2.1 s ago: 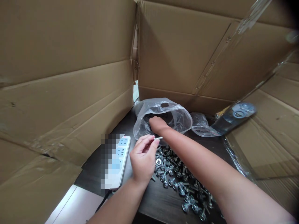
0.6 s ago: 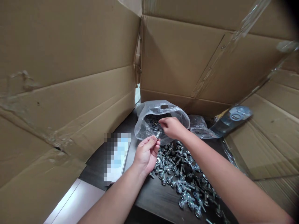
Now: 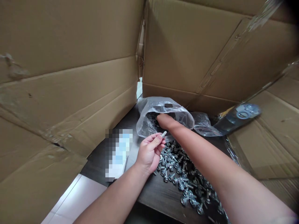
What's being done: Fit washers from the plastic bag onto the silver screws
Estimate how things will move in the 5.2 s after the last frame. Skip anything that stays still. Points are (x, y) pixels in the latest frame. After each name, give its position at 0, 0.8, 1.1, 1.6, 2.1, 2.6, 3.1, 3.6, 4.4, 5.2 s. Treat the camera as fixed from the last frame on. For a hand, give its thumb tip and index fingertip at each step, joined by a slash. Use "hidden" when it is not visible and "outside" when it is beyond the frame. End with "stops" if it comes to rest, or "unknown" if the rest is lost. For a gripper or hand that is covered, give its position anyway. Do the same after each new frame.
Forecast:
silver screw: (164, 134) (192, 145) (222, 150) (210, 153) (209, 155) (210, 156) (209, 156) (209, 156) (211, 157) (210, 155)
thin metal washer: (162, 136) (188, 145) (217, 150) (207, 152) (208, 154) hidden hidden hidden hidden hidden
thick silver washer: hidden (205, 148) (227, 152) (214, 154) (211, 155) (211, 157) (209, 157) (208, 156) (212, 158) (214, 156)
left hand: (163, 136)/(161, 135) (192, 147)/(185, 142) (223, 154)/(215, 148) (209, 154)/(209, 153) (206, 156)/(212, 155) (205, 160)/(214, 157) (208, 158)/(214, 157) (208, 158)/(212, 157) (210, 159)/(217, 159) (211, 160)/(208, 155)
right hand: (155, 125)/(159, 123) (206, 154)/(203, 147) (229, 157)/(226, 151) (213, 157)/(213, 152) (212, 157)/(208, 155) (212, 153)/(205, 162) (211, 152)/(204, 161) (211, 151)/(203, 158) (220, 148)/(209, 164) (217, 156)/(209, 159)

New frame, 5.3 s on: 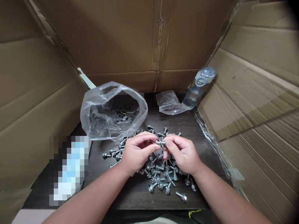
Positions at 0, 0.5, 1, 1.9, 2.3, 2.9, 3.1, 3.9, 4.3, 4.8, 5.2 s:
left hand: (161, 148)/(159, 142) (161, 147)/(160, 143) (159, 145)/(161, 143) (159, 146)/(160, 141) (159, 145)/(161, 143) (159, 144)/(160, 141) (160, 144)/(162, 142) (162, 145)/(162, 141) (164, 148)/(164, 145) (162, 147)/(163, 145) (161, 147)/(161, 143)
right hand: (167, 142)/(163, 149) (168, 139)/(162, 143) (166, 138)/(165, 149) (165, 147)/(162, 144) (164, 146)/(161, 142) (164, 146)/(161, 140) (164, 142)/(165, 152) (168, 140)/(165, 144) (166, 142)/(167, 153) (164, 150)/(162, 145) (164, 147)/(161, 139)

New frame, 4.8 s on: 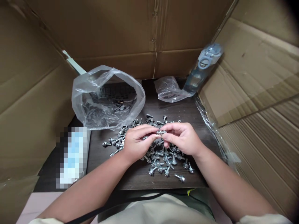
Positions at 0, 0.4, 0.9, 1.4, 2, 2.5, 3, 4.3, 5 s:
right hand: (161, 138)/(160, 133) (161, 135)/(159, 127) (161, 129)/(163, 139) (160, 131)/(164, 142) (164, 127)/(165, 140) (161, 129)/(164, 141) (161, 131)/(163, 140) (162, 133)/(160, 126) (162, 136)/(160, 129)

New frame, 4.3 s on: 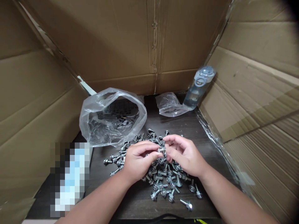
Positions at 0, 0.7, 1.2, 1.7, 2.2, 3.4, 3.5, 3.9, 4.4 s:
left hand: (162, 154)/(162, 150) (161, 153)/(162, 149) (160, 153)/(163, 149) (161, 155)/(167, 150) (162, 154)/(166, 151) (162, 155)/(166, 151) (161, 156)/(168, 152) (161, 154)/(164, 148) (160, 155)/(164, 148)
right hand: (165, 150)/(163, 143) (164, 154)/(162, 146) (164, 149)/(164, 152) (165, 147)/(168, 161) (165, 151)/(165, 157) (165, 152)/(164, 154) (164, 149)/(166, 159) (165, 154)/(163, 150) (165, 155)/(163, 150)

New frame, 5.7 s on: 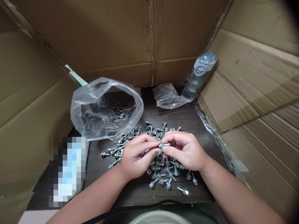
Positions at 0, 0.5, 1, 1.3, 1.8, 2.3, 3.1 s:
silver screw: (164, 145) (163, 143) (161, 144) (160, 143) (161, 142) (161, 145) (158, 143)
left hand: (158, 150)/(164, 145) (158, 148)/(163, 143) (156, 151)/(166, 144) (157, 149)/(165, 144) (160, 148)/(163, 141) (160, 150)/(165, 144) (158, 145)/(161, 135)
right hand: (163, 150)/(163, 147) (164, 150)/(163, 145) (162, 144)/(166, 155) (162, 144)/(164, 153) (160, 141)/(162, 144) (161, 147)/(163, 149) (161, 141)/(160, 144)

